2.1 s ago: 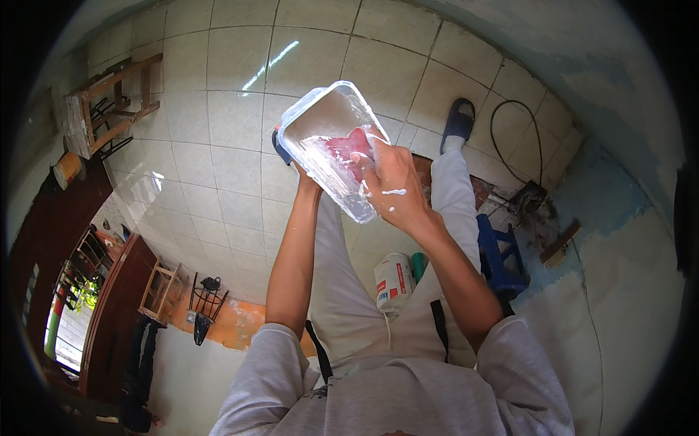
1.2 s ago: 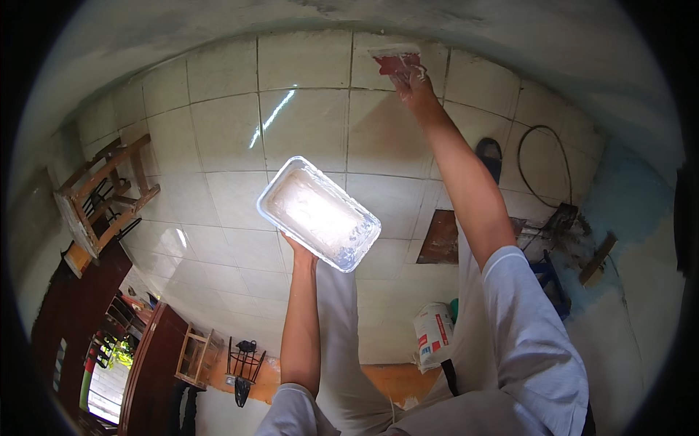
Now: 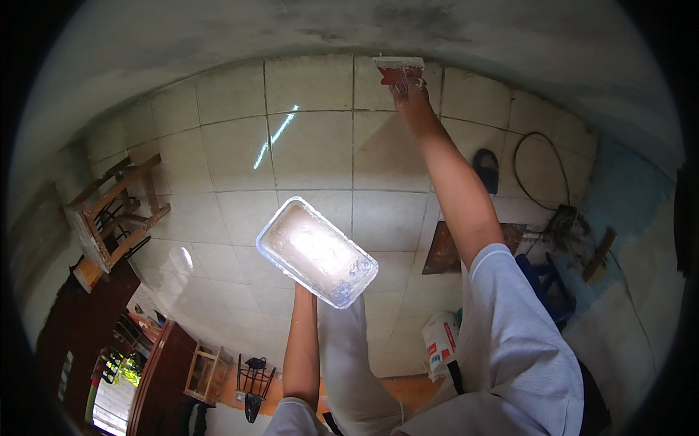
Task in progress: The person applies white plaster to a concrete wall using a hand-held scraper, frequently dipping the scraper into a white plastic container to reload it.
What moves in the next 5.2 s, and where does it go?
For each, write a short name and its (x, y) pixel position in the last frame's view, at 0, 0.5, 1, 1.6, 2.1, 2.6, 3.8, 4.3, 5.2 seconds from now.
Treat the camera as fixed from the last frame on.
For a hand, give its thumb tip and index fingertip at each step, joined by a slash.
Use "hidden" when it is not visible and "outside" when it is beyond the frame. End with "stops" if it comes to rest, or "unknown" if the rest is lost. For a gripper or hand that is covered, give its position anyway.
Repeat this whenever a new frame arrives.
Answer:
red plaster scraper: (399, 72) (425, 57) (429, 68) (417, 52) (446, 45) (381, 73) (377, 64) (383, 42) (376, 38)
left hand: (291, 237)/(312, 219) (291, 233)/(310, 216) (295, 240)/(315, 222) (301, 236)/(321, 218) (295, 238)/(322, 217) (294, 231)/(318, 214) (296, 224)/(319, 210) (295, 229)/(316, 213) (299, 229)/(321, 216)
right hand: (406, 66)/(406, 60) (435, 53)/(432, 49) (440, 71)/(437, 65) (427, 48)/(418, 43) (463, 57)/(456, 50) (393, 68)/(389, 67) (387, 59)/(380, 58) (396, 36)/(386, 35) (383, 38)/(377, 36)

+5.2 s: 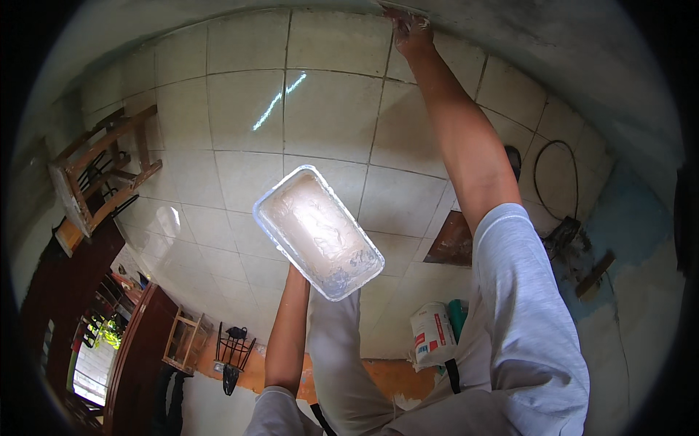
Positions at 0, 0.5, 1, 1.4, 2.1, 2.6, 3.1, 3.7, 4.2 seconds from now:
white plastic container: (318, 232) (315, 236) (311, 238) (308, 240) (311, 242) (309, 241) (310, 241) (309, 243) (315, 271)
red plaster scraper: (403, 14) outside (408, 33) (423, 14) (400, 39) (424, 13) (390, 48) (403, 0) (466, 283)
left hand: (295, 212)/(321, 198) (296, 214)/(321, 200) (292, 213)/(315, 200) (295, 216)/(319, 201) (291, 215)/(319, 200) (291, 216)/(318, 201) (289, 213)/(319, 197) (281, 223)/(308, 204) (237, 273)/(277, 230)
right hand: (411, 16)/(404, 12) (454, 8)/(446, 1) (418, 30)/(413, 29) (439, 13)/(434, 10) (410, 36)/(405, 35) (439, 13)/(435, 8) (410, 46)/(406, 45) (423, 4)/outside (518, 287)/(505, 248)

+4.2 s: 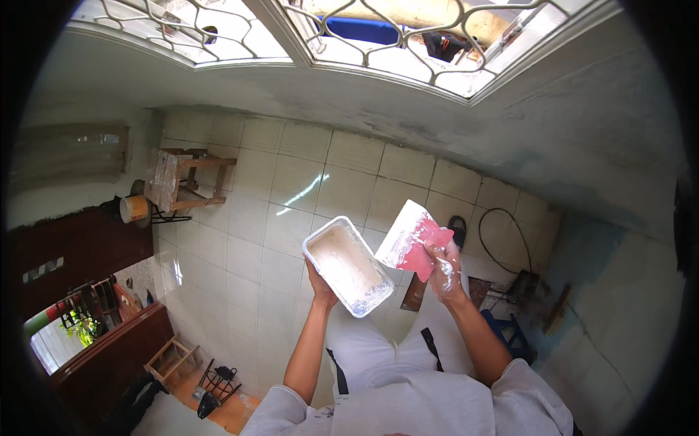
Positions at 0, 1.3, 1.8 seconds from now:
white plastic container: (347, 266) (374, 270) (381, 272)
red plaster scraper: (414, 241) (384, 318) (386, 332)
left hand: (306, 256)/(331, 243) (327, 262)/(357, 233) (318, 259)/(361, 234)
right hand: (433, 240)/(429, 230) (416, 334)/(408, 310) (416, 343)/(406, 322)

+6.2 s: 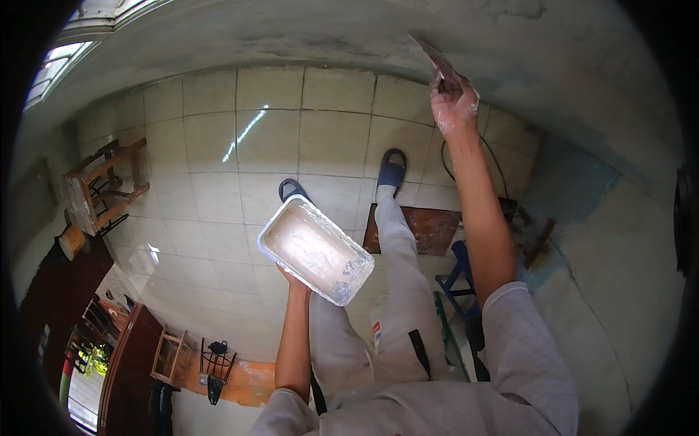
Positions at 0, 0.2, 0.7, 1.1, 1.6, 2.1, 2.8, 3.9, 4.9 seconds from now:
white plastic container: hidden hidden (313, 220) (324, 214) (332, 218) (330, 211) (294, 228) hidden (294, 239)
red plaster scraper: (437, 62) (436, 136) (319, 214) (322, 217) (329, 231) (409, 188) (403, 57) (399, 68) (389, 52)
right hand: (453, 72)/(444, 68) (465, 142)/(463, 128) (343, 232)/(342, 211) (343, 232)/(336, 205) (349, 242)/(342, 220) (430, 190)/(425, 172) (413, 64)/(414, 56) (410, 66)/(407, 64) (405, 51)/(396, 46)

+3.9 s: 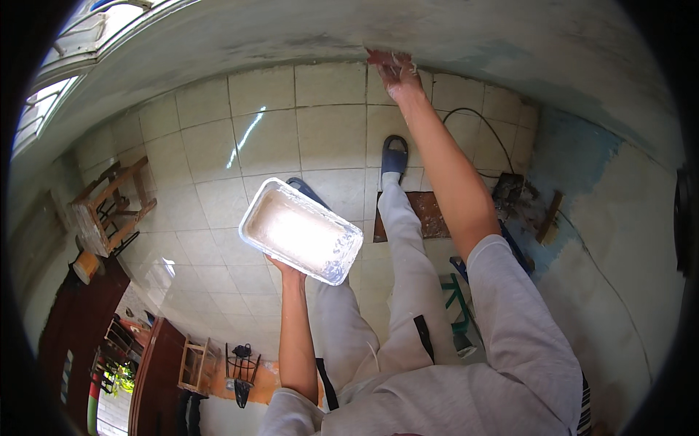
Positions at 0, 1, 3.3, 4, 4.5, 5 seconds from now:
white plastic container: hidden (301, 239) (290, 253) (269, 325) (311, 360) (328, 368)
red plaster scraper: (386, 58) (374, 42) (389, 37) (508, 309) hidden outside
right hand: (396, 54)/(393, 53) (390, 40)/(380, 36) (402, 36)/(401, 32) (533, 322)/(534, 291) unknown

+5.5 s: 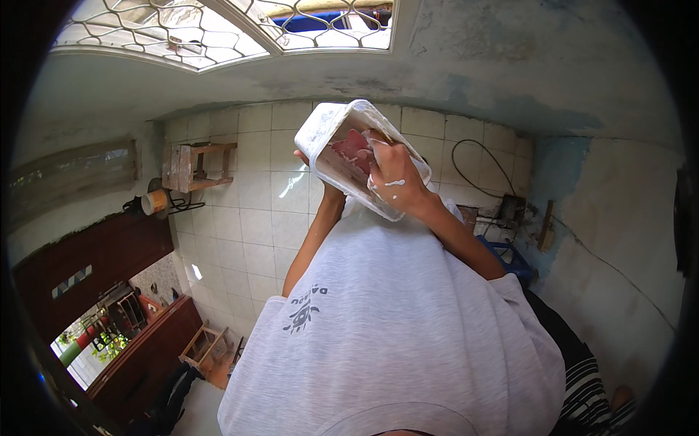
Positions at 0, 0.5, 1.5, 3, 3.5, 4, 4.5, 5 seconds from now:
white plastic container: (355, 155) (347, 152) (350, 200) (355, 194) stops
red plaster scraper: (352, 150) (356, 154) (405, 146) (412, 103) (419, 106) (410, 98) (420, 110) (413, 105)
left hand: (304, 152)/(334, 127) (292, 145)/(326, 120) (334, 197)/(350, 189) (346, 186)/(357, 182) stops
right hand: (371, 158)/(365, 136) (372, 155)/(372, 137) (412, 146)/(410, 147) (415, 99)/(414, 97) (422, 109)/(423, 107) (413, 95)/(413, 95) (422, 111)/(424, 109) (414, 104)/(415, 101)

